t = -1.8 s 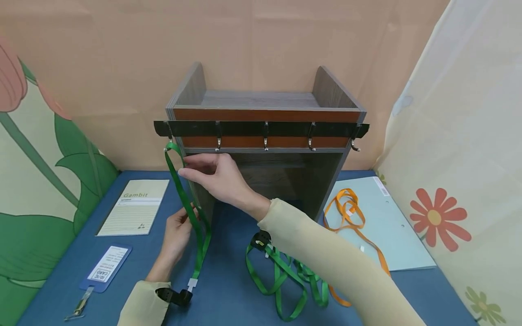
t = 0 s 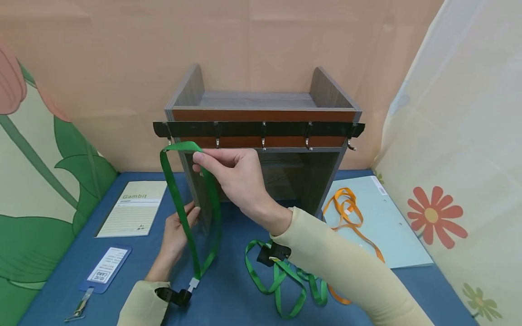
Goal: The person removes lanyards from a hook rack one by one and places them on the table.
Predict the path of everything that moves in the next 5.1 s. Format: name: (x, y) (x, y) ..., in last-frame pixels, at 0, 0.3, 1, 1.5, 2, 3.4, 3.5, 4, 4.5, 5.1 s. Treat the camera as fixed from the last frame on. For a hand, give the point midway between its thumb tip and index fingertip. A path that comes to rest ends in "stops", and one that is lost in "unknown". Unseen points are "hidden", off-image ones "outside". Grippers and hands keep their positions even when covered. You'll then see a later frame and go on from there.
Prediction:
green lanyard with white clip: (184, 218) (207, 213) (226, 199) (228, 185) (230, 174) (222, 276) (223, 282) (229, 289) (231, 287) (228, 293)
right hand: (192, 156) (199, 146) (216, 127) (217, 108) (211, 107) (220, 211) (222, 218) (224, 234) (210, 243) (216, 259)

